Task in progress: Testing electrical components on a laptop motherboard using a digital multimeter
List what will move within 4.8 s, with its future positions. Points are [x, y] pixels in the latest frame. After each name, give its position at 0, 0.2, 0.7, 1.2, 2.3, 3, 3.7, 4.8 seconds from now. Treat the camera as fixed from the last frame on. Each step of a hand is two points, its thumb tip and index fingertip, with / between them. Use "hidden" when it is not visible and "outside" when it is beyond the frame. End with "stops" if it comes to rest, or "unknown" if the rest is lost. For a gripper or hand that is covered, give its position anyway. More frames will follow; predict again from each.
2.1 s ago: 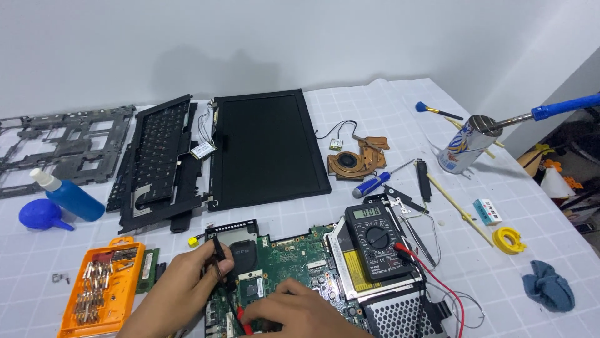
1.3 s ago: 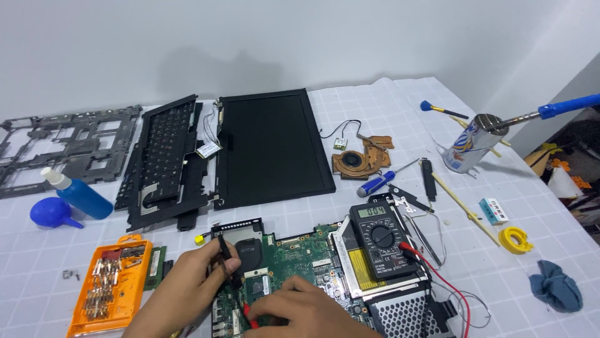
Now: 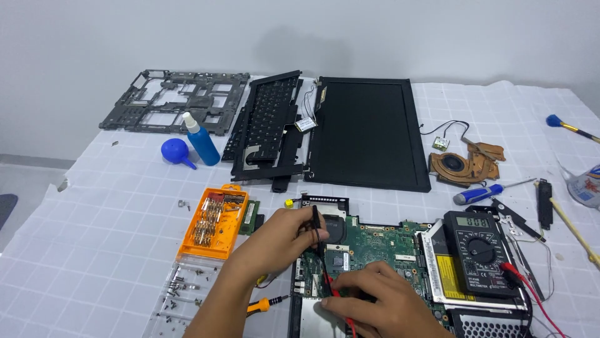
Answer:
red test probe with lead: [337, 296] [337, 297] [337, 293] [337, 290] [340, 290] [341, 291] [339, 296] [407, 271]
black test probe with lead: [318, 230] [318, 231] [320, 230] [319, 230] [319, 229] [318, 230] [318, 232] [365, 262]
left hand: [326, 233]/[324, 236] [326, 233]/[324, 236] [328, 233]/[323, 238] [328, 234]/[324, 239] [329, 234]/[325, 239] [326, 232]/[323, 236] [326, 235]/[325, 237] [385, 263]/[382, 257]
right hand: [335, 310]/[322, 301] [336, 310]/[321, 301] [333, 319]/[321, 299] [335, 319]/[325, 303] [335, 318]/[326, 304] [338, 313]/[327, 304] [337, 312]/[324, 302] [411, 238]/[399, 247]

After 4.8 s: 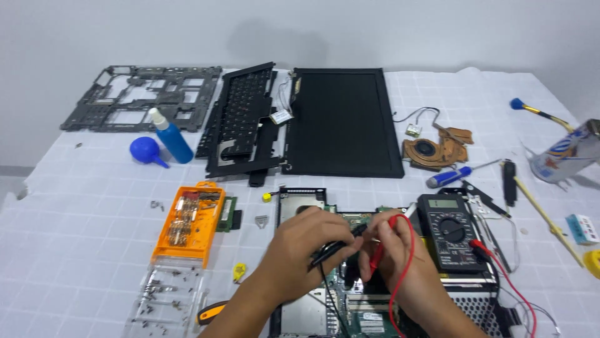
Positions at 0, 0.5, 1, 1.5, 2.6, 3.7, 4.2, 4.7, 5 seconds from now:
black digital multimeter: [451, 233] [451, 233] [451, 233] [444, 223] [456, 240] outside outside outside outside
red test probe with lead: [378, 253] [434, 231] [360, 258] [358, 248] [346, 229] [277, 249] [412, 301] outside outside
black test probe with lead: [335, 247] [383, 239] [352, 254] [356, 227] [328, 218] [242, 248] outside outside outside
left hand: [354, 247]/[350, 241] [337, 227]/[348, 196] [385, 295]/[384, 245] [335, 243]/[345, 262] [310, 223]/[338, 251] [226, 265]/[255, 286] unknown
right hand: [380, 221]/[370, 231] [417, 218]/[406, 225] [377, 252]/[362, 216] [423, 213]/[453, 173] [439, 252]/[467, 214] outside outside outside outside

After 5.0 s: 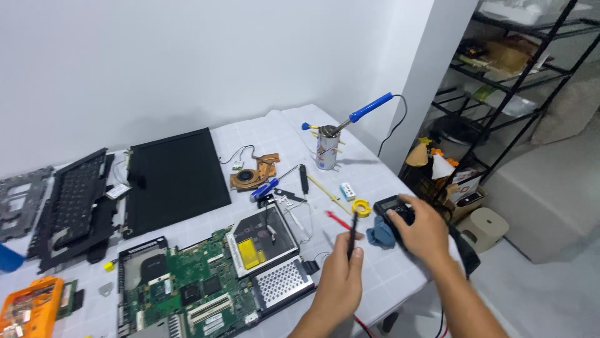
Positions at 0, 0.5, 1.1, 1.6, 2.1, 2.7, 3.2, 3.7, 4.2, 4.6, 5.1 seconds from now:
black digital multimeter: [396, 215] [397, 215] [394, 216] [399, 222] [401, 219] [328, 262] [324, 265] [323, 267] [327, 262] [322, 265] [317, 262]
red test probe with lead: [341, 223] [327, 222] [313, 232] [313, 232] [313, 232] [313, 232] [313, 232] [313, 232] [313, 232] [342, 254] [377, 282]
black test probe with lead: [352, 235] [352, 231] [352, 241] [352, 241] [352, 241] hidden hidden hidden hidden hidden [376, 275]
left hand: [358, 248]/[364, 239] [363, 242]/[352, 235] [355, 266]/[342, 250] [190, 337]/[196, 321] [302, 301]/[313, 282] [303, 253]/[349, 249] [302, 253]/[343, 251] [302, 257]/[344, 259] [306, 260]/[324, 258] [295, 253]/[352, 259] [292, 260]/[340, 253]
right hand: [390, 212]/[399, 198] [405, 211]/[410, 194] [406, 214]/[407, 201] [407, 221]/[400, 211] [407, 220]/[403, 218] [330, 265]/[329, 254] [325, 274]/[327, 270] [322, 274]/[328, 275] [329, 269]/[332, 278] [320, 303]/[356, 265] [361, 295]/[376, 258]

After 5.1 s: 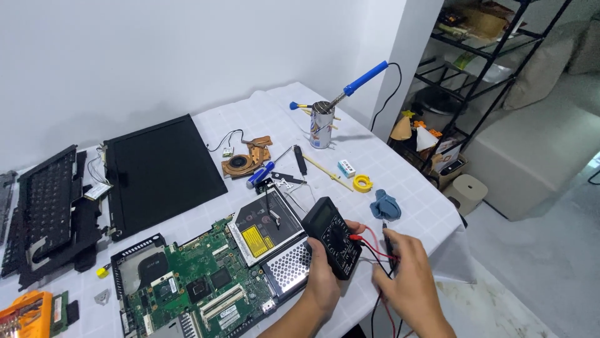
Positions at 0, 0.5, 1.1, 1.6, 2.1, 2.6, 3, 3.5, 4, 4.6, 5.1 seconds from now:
black digital multimeter: [333, 238] [340, 234] [340, 240] [348, 244] [382, 246] [451, 143] [392, 151] [363, 164] [378, 174] [364, 171] [364, 169]
red test probe with lead: [389, 252] [394, 249] [403, 253] [400, 271] [426, 261] [516, 161] [432, 152] [408, 173] [420, 184] [408, 184] [416, 208]
black test probe with lead: [388, 244] [390, 248] [398, 242] [396, 263] [425, 271] [516, 169] [433, 157] [408, 178] [421, 187] [411, 183] [424, 205]
left hand: [309, 238]/[355, 226] [315, 237]/[358, 222] [307, 233]/[348, 210] [312, 230]/[360, 214] [347, 243]/[372, 232] [362, 246]/[378, 236] stops
right hand: [376, 266]/[386, 228] [391, 260]/[392, 234] [398, 255]/[399, 245] [389, 257]/[383, 231] [423, 244]/[418, 241] [500, 149]/[507, 155] [420, 152]/[422, 151] [393, 172]/[400, 168] [408, 186]/[412, 183] [404, 188]/[402, 167] [424, 215]/[432, 211]

